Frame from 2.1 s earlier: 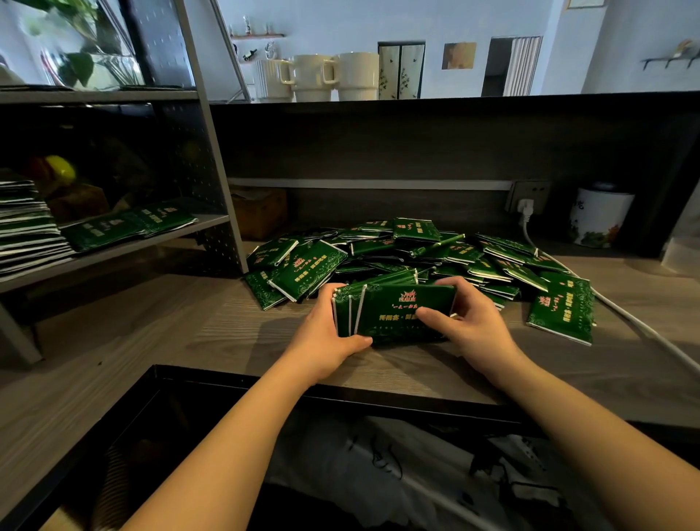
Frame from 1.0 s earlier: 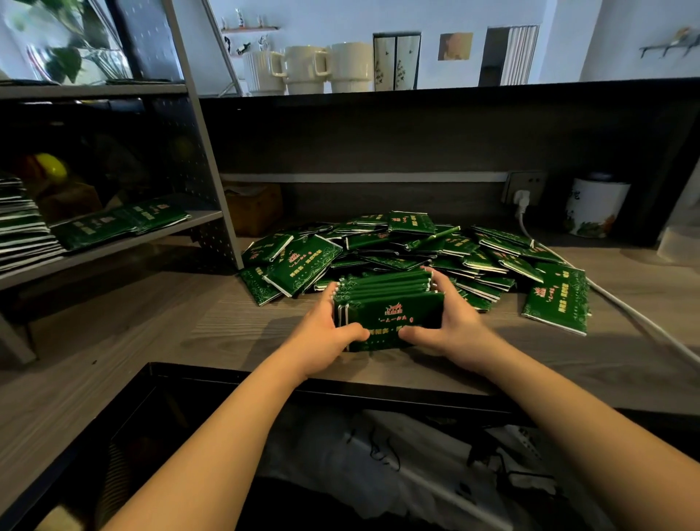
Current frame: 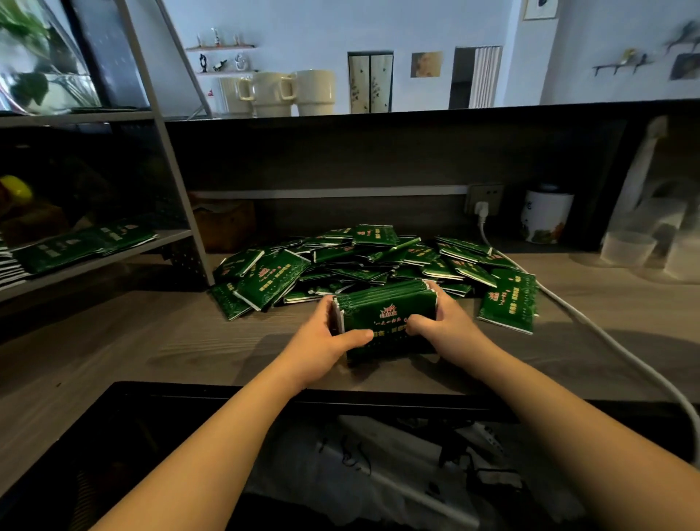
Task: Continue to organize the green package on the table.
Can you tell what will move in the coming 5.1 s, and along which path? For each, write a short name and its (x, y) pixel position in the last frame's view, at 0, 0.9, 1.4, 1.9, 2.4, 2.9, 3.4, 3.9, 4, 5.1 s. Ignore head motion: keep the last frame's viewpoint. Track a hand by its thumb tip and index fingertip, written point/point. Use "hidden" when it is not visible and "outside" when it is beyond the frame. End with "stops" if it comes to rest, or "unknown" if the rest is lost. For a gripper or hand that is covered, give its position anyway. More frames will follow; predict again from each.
stack of green packets: (385, 317) (437, 312) (431, 312) (407, 306) (403, 308) (411, 303) (428, 312) (423, 317) (422, 317) (439, 327)
pair of green packets: (510, 299) (512, 298) (535, 304) (471, 314) (448, 310) (454, 316) (456, 317) (502, 299) (523, 294) (441, 339)
left hand: (381, 335)/(351, 300) (428, 319)/(397, 291) (428, 310)/(391, 288) (425, 299)/(380, 283) (430, 322)/(393, 293) (423, 304)/(403, 293) (433, 322)/(397, 294) (410, 318)/(388, 287) (409, 316)/(387, 286) (416, 343)/(402, 300)
right hand: (407, 324)/(403, 296) (497, 295)/(536, 306) (533, 294)/(534, 287) (477, 308)/(475, 292) (458, 305)/(485, 289) (463, 312)/(478, 273) (465, 319)/(468, 301) (534, 291)/(520, 287) (567, 291)/(554, 287) (455, 344)/(462, 290)

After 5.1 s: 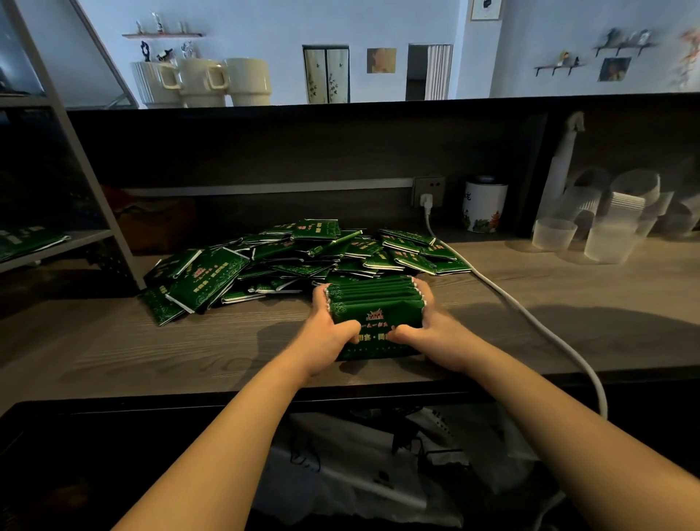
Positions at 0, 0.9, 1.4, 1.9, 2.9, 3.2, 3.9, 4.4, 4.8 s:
stack of green packets: (375, 317) (343, 305) (341, 305) (340, 304) (326, 295) (334, 298) (337, 305) (352, 309) (350, 313)
pair of green packets: hidden (418, 262) (409, 261) (415, 249) (382, 320) (378, 319) (395, 308) (366, 321) (354, 326)
left hand: (353, 335)/(340, 293) (330, 312)/(290, 279) (328, 308)/(291, 277) (329, 306)/(299, 280) (325, 305)/(305, 284) (345, 314)/(296, 275) (325, 310)/(291, 273) (346, 333)/(309, 279) (333, 334)/(313, 277)
right hand: (389, 333)/(396, 280) (404, 271)/(416, 254) (403, 266)/(401, 257) (448, 249)/(444, 246) (406, 307)/(405, 303) (402, 309)/(401, 299) (422, 293)/(420, 271) (382, 331)/(393, 274) (360, 340)/(380, 264)

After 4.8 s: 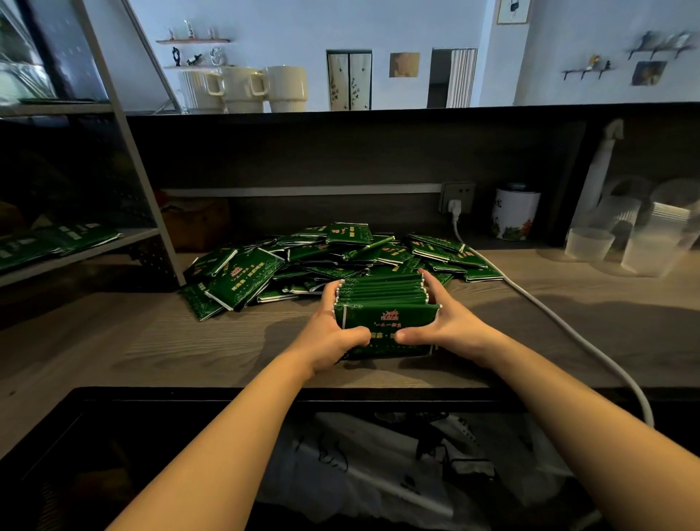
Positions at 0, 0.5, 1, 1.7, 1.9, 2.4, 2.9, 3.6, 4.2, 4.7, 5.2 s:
stack of green packets: (385, 316) (384, 320) (372, 316) (341, 304) (339, 305) (342, 304) (336, 307) (359, 321) (363, 324) (342, 309) (344, 310)
green packet: hidden hidden hidden (403, 274) (402, 273) (436, 263) (394, 294) (361, 336) hidden hidden hidden
left hand: (369, 336)/(348, 279) (370, 335)/(350, 286) (359, 337)/(340, 291) (339, 316)/(293, 277) (337, 316)/(290, 276) (341, 309)/(300, 278) (348, 308)/(309, 281) (352, 349)/(336, 293) (348, 341)/(311, 287) (332, 317)/(295, 283) (331, 319)/(295, 282)
right hand: (397, 343)/(414, 269) (395, 336)/(411, 278) (390, 328)/(398, 285) (401, 284)/(403, 267) (408, 275)/(405, 269) (463, 264)/(464, 252) (416, 300)/(413, 292) (374, 353)/(384, 273) (377, 340)/(387, 290) (413, 285)/(418, 281) (412, 288)/(417, 273)

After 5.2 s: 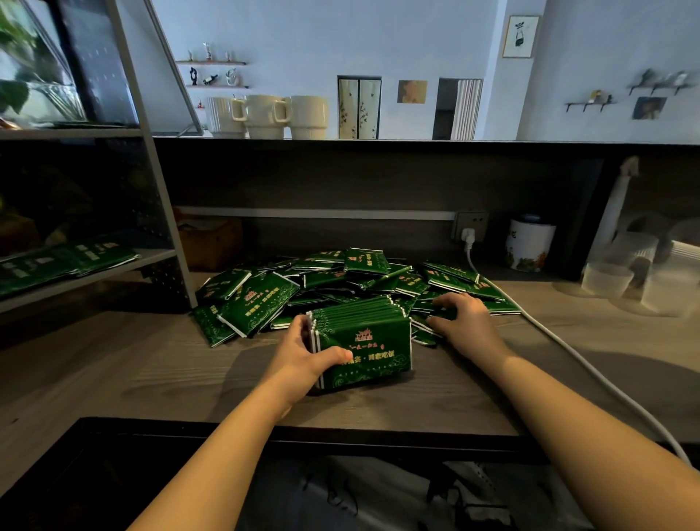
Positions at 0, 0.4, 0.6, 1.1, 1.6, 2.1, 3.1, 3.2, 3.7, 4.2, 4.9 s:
stack of green packets: (361, 343) (361, 342) (360, 341) (359, 339) (347, 337) (353, 328) (358, 343) (364, 341) (374, 349) (379, 355) (378, 346)
pair of green packets: (435, 305) (434, 302) (436, 308) (451, 293) (421, 333) (382, 340) (437, 331) (409, 357) (382, 370) hidden hidden
left hand: (350, 353)/(310, 310) (352, 348)/(308, 308) (348, 347)/(309, 310) (349, 346)/(313, 314) (355, 341)/(307, 310) (368, 359)/(312, 304) (360, 353)/(309, 304) (364, 348)/(315, 303) (367, 381)/(328, 314) (369, 393)/(320, 316) (380, 383)/(321, 314)
right hand: (429, 319)/(434, 305) (445, 309)/(443, 305) (455, 314)/(450, 312) (493, 289)/(491, 290) (458, 322)/(454, 320) (418, 337)/(416, 338) (462, 332)/(460, 322) (435, 342)/(432, 335) (388, 380)/(402, 304) (392, 384)/(400, 309) (385, 384)/(400, 306)

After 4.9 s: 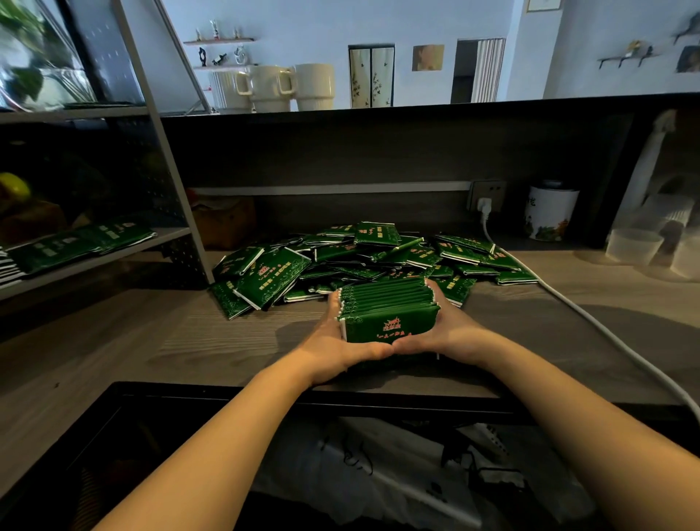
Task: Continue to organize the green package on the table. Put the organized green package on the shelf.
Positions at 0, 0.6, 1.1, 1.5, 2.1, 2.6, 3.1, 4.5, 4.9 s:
stack of green packets: (388, 315) (347, 282) (306, 289) (230, 271) (159, 267) (191, 327) (190, 334) (88, 217) (62, 196)
left hand: (390, 351)/(332, 287) (360, 305)/(330, 285) (286, 261)/(307, 281) (220, 267)/(237, 271) (128, 281)/(143, 253) (176, 353)/(193, 285) (166, 376)/(161, 305) (53, 202)/(95, 221) (17, 177)/(59, 198)
right hand: (394, 350)/(411, 277) (372, 268)/(378, 266) (290, 271)/(289, 269) (221, 243)/(198, 264) (131, 231)/(153, 243) (188, 351)/(200, 266) (195, 357)/(196, 282) (89, 198)/(75, 228) (58, 169)/(53, 202)

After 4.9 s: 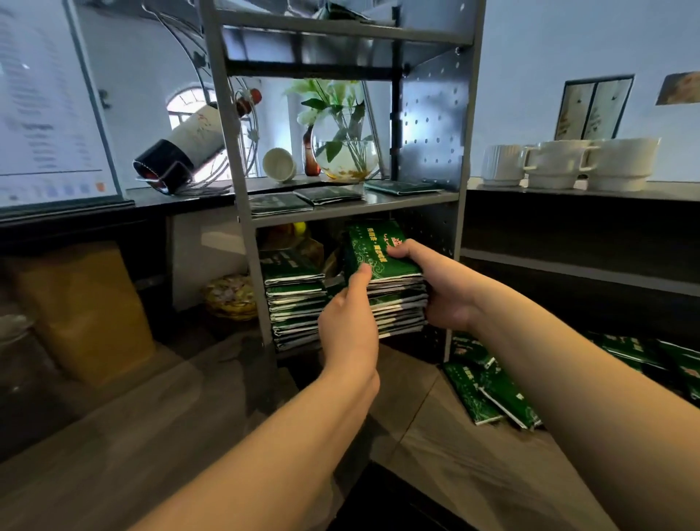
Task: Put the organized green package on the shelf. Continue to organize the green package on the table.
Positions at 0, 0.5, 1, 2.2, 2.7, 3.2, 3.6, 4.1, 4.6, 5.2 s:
stack of green packets: (385, 278) (368, 278) (367, 284) (352, 283) stops
green packet: (472, 395) (472, 395) (472, 395) (472, 395) (472, 395) (472, 395) (477, 399) (488, 425) (457, 426) (447, 432)
green packet: (512, 395) (512, 395) (512, 395) (512, 395) (512, 395) (512, 395) (529, 388) (531, 404) (520, 427) (522, 436)
left hand: (372, 266)/(386, 283) (366, 312)/(337, 293) (365, 327)/(342, 305) (347, 326)/(342, 335) (407, 360)/(407, 361) (478, 403)/(466, 386) (495, 420)/(476, 391) (483, 432)/(474, 433) (471, 421)/(443, 382) (441, 409)/(423, 409)
right hand: (386, 253)/(370, 278) (365, 252)/(352, 272) (366, 259)/(355, 274) (354, 239)/(352, 248) (431, 313)/(430, 291) (514, 409)/(530, 378) (525, 418)/(527, 378) (528, 423)/(530, 402) (512, 437)/(549, 398) (529, 430)/(538, 397)

